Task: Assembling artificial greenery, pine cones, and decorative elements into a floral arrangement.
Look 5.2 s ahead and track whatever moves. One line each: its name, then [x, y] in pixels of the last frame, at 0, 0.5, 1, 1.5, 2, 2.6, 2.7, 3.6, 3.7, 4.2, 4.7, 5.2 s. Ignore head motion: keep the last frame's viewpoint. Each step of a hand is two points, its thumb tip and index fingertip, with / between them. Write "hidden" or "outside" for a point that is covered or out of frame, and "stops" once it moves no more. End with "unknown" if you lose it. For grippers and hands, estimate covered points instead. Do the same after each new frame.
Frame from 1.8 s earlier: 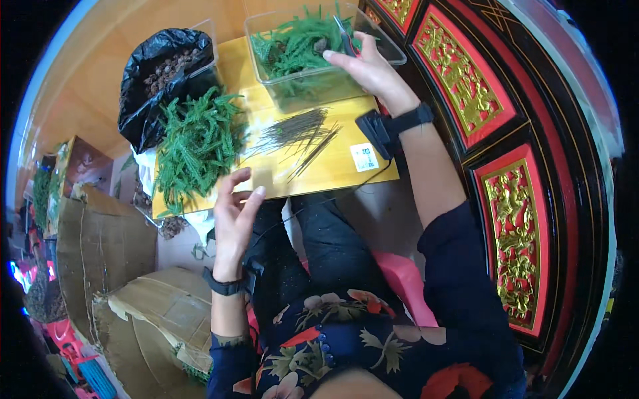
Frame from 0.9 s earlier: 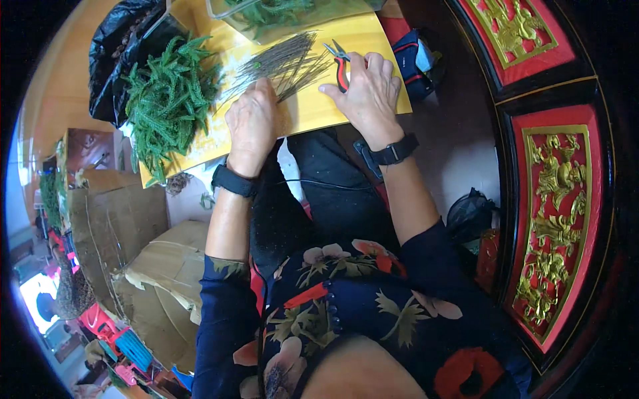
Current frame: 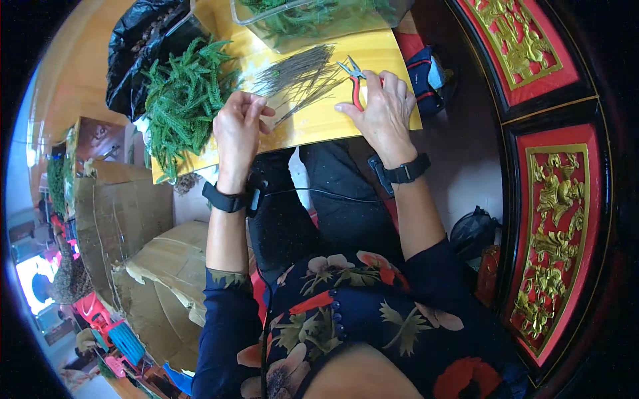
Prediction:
thin brown wire: [268, 97] [302, 98] [312, 99] [337, 99] [349, 78] [359, 83] [353, 84] [355, 95] [351, 96] [343, 100] [327, 98] [325, 99]
handful of small pine cones: hidden hidden hidden hidden hidden hidden hidden hidden hidden [145, 18] [233, 63] [250, 71]
black plastic bag of pine cones: [142, 50] [142, 50] [142, 50] [142, 50] [142, 50] [148, 38] [146, 40] [160, 38] [145, 45] stops
left hand: [263, 100]/[263, 105] [282, 103]/[281, 108] [299, 106]/[297, 110] [244, 102]/[234, 90] [123, 115]/[122, 116] [142, 66]/[142, 77] [139, 66]/[137, 79] [187, 32]/[189, 30] [170, 36]/[174, 34] [149, 15]/[153, 11] [235, 74]/[236, 51] [242, 69]/[243, 41]
right hand: [342, 107]/[369, 76] [322, 96]/[327, 85] [323, 93]/[322, 95] [362, 82]/[352, 88] [364, 79]/[354, 91] [364, 90]/[357, 104] [357, 93]/[352, 107] [358, 105]/[353, 117] [355, 105]/[350, 117] [348, 107]/[344, 120] [332, 102]/[329, 118] [327, 100]/[325, 118]

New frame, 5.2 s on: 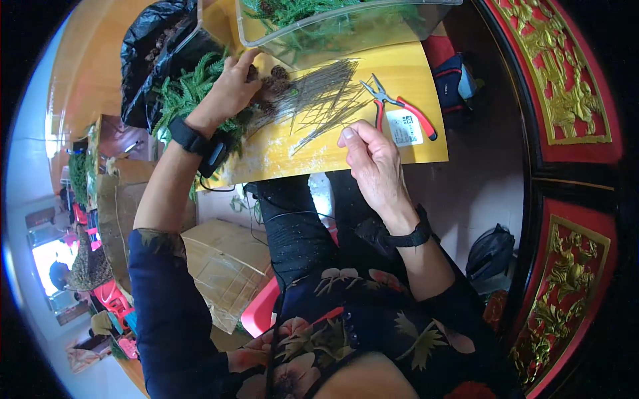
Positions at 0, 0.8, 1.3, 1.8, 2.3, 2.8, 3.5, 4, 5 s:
thin brown wire: [344, 127] [344, 126] [318, 137] [317, 145] [316, 138] [315, 143] [310, 147] [287, 147] [284, 154]
small brown pine cone: hidden [244, 102] [289, 130] [300, 139] [301, 137] [299, 139] [298, 143] [303, 147] [299, 161]
left hand: [259, 84]/[258, 52] [246, 91]/[253, 71] [300, 136]/[274, 95] [309, 151]/[275, 108] [301, 148]/[292, 120] [296, 146]/[285, 118] [284, 148]/[287, 130] [289, 152]/[294, 133] [279, 156]/[290, 150]
right hand: [346, 129]/[344, 147] [347, 129]/[343, 145] [330, 139]/[328, 137] [328, 148]/[329, 141] [328, 145]/[330, 139] [327, 145]/[330, 140] [323, 148]/[324, 143] [324, 149]/[322, 145] [319, 154]/[318, 152]

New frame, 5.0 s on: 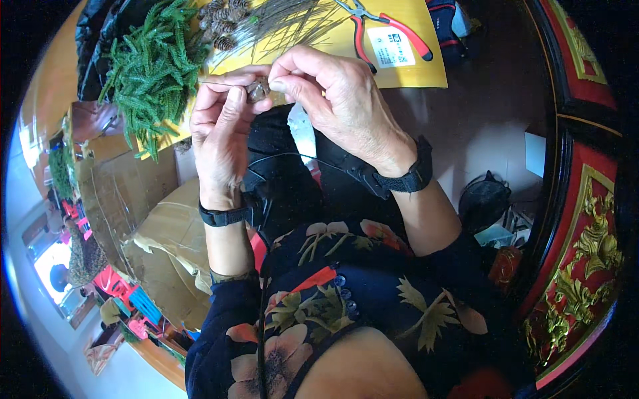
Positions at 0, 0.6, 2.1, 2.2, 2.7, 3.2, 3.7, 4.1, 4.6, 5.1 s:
thin brown wire: [238, 85] [245, 101] [236, 129] [236, 153] [246, 258] [228, 273] [227, 242] [232, 265] [219, 229] [224, 210]
small brown pine cone: [258, 91] [262, 112] [235, 166] [233, 186] [244, 269] [231, 278] [215, 248] [228, 263] [216, 239] [226, 221]
left hand: [232, 89]/[245, 80] [243, 103]/[253, 103] [233, 154]/[244, 158] [229, 172]/[242, 175] [234, 266]/[253, 265] [226, 282]/[238, 271] [220, 251]/[221, 237] [219, 263]/[234, 260] [223, 244]/[227, 231] [234, 222]/[241, 212]
right hand: [283, 79]/[281, 77] [288, 88]/[289, 84] [239, 142]/[249, 138] [242, 166]/[246, 160] [262, 253]/[247, 260] [238, 263]/[222, 273] [233, 240]/[216, 238] [235, 264]/[218, 266] [224, 229]/[229, 216] [231, 215]/[227, 205]

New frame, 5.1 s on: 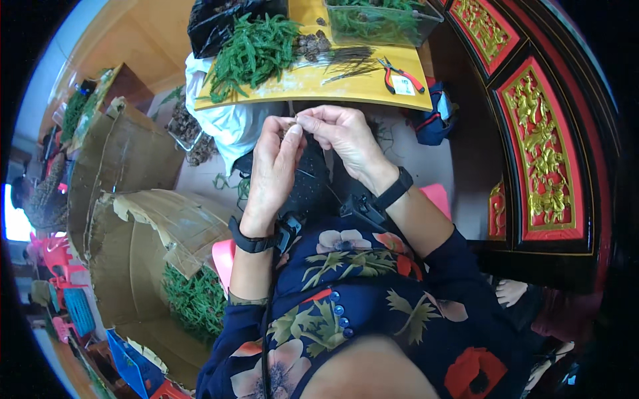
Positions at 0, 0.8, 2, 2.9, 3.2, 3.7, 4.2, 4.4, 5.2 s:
thin brown wire: [296, 117] [334, 109] [291, 102] [276, 121] [280, 115] [289, 100] [293, 102] [293, 102] [286, 115]
small brown pine cone: [288, 131] [328, 127] [287, 122] [280, 139] [283, 134] [293, 124] [297, 126] [298, 127] [293, 139]
green artificial fir sprig: hidden [248, 30] [281, 127] [278, 135] [275, 126] [277, 119] [277, 123] [278, 122] [284, 112]
left hand: [299, 127]/[301, 131] [242, 24]/[240, 21] [265, 117]/[265, 112] [262, 123]/[260, 116] [262, 121]/[262, 114] [257, 115]/[267, 113] [251, 117]/[264, 122] [253, 115]/[268, 117] [263, 116]/[276, 117]
right hand: [303, 117]/[296, 119] [339, 115]/[334, 118] [294, 104]/[295, 101] [288, 121]/[290, 119] [289, 118]/[291, 115] [300, 108]/[302, 107] [306, 110]/[306, 107] [307, 112]/[308, 110] [297, 120]/[302, 116]

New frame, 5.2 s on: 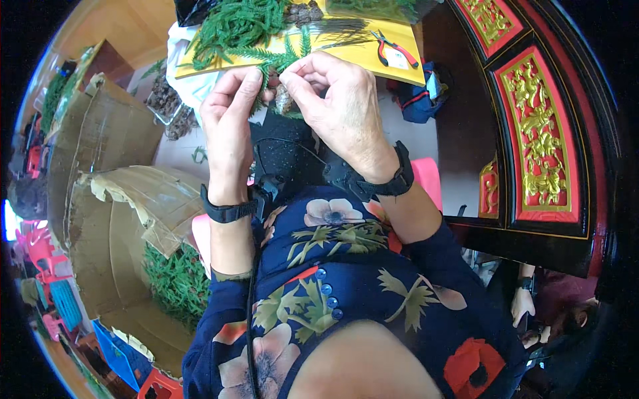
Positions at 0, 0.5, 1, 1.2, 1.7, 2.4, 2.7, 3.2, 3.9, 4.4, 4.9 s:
thin brown wire: [279, 73] hidden hidden hidden hidden hidden [284, 60] [288, 79] hidden hidden hidden
small brown pine cone: [285, 98] [293, 96] [299, 92] [302, 90] [295, 95] [288, 102] [289, 102] [284, 119] hidden hidden [272, 123]
green artificial fir sprig: [277, 70] [279, 73] [284, 67] [292, 68] [302, 63] [290, 93] [309, 99] [305, 126] [300, 112] [295, 121] [290, 134]
left hand: [253, 73]/[266, 75] [261, 74]/[270, 65] [259, 74]/[265, 64] [260, 77]/[268, 66] [286, 78]/[285, 68] [273, 75]/[277, 74] [281, 74]/[284, 68] [289, 91]/[293, 88] [294, 84]/[291, 79] [291, 91]/[289, 87] [280, 87]/[287, 88]
right hand: [291, 78]/[295, 75] [295, 78]/[300, 77] [297, 95]/[296, 88] [308, 100]/[308, 88] [312, 94]/[312, 82] [297, 91]/[309, 54] [293, 63]/[295, 58] [298, 80]/[301, 76] [304, 77]/[303, 69] [298, 80]/[298, 72] [301, 80]/[289, 66]

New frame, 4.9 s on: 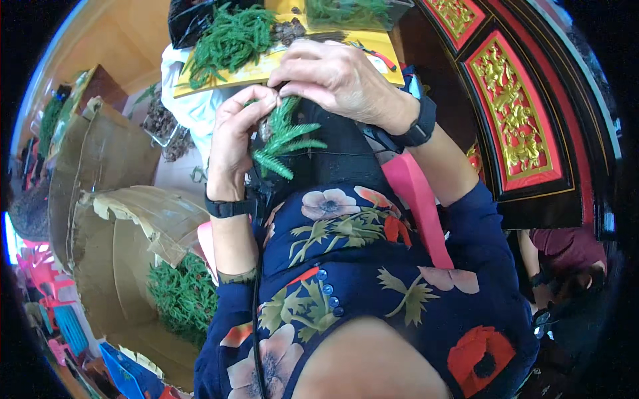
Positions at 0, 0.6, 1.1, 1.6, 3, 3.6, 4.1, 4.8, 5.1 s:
red-handled needle-nose pliers: [373, 55] [373, 55] [361, 52] [361, 49] [293, 81] [286, 83] [284, 79] [279, 78] [284, 83]
thin brown wire: hidden hidden hidden [256, 88] [251, 79] [245, 79] stops
small brown pine cone: [266, 130] hidden hidden hidden [246, 126] hidden hidden [239, 118] [242, 116]
green artificial fir sprig: [283, 138] [287, 119] [278, 119] [270, 120] [266, 135] [263, 120] [247, 144] [259, 127] [260, 122]
left hand: [271, 98]/[276, 99] [276, 106]/[275, 107] [266, 96]/[266, 91] [254, 94]/[255, 94] [244, 91]/[252, 88] [246, 87]/[243, 85] [234, 99]/[243, 94] [241, 92]/[244, 82] [239, 89]/[239, 79]
right hand: [288, 90]/[277, 78] [285, 94]/[288, 88] [354, 59]/[379, 51] [364, 55]/[379, 59] [318, 96]/[296, 72] [301, 102]/[300, 85] [301, 86]/[283, 62] [293, 90]/[290, 74] [295, 97]/[296, 82]

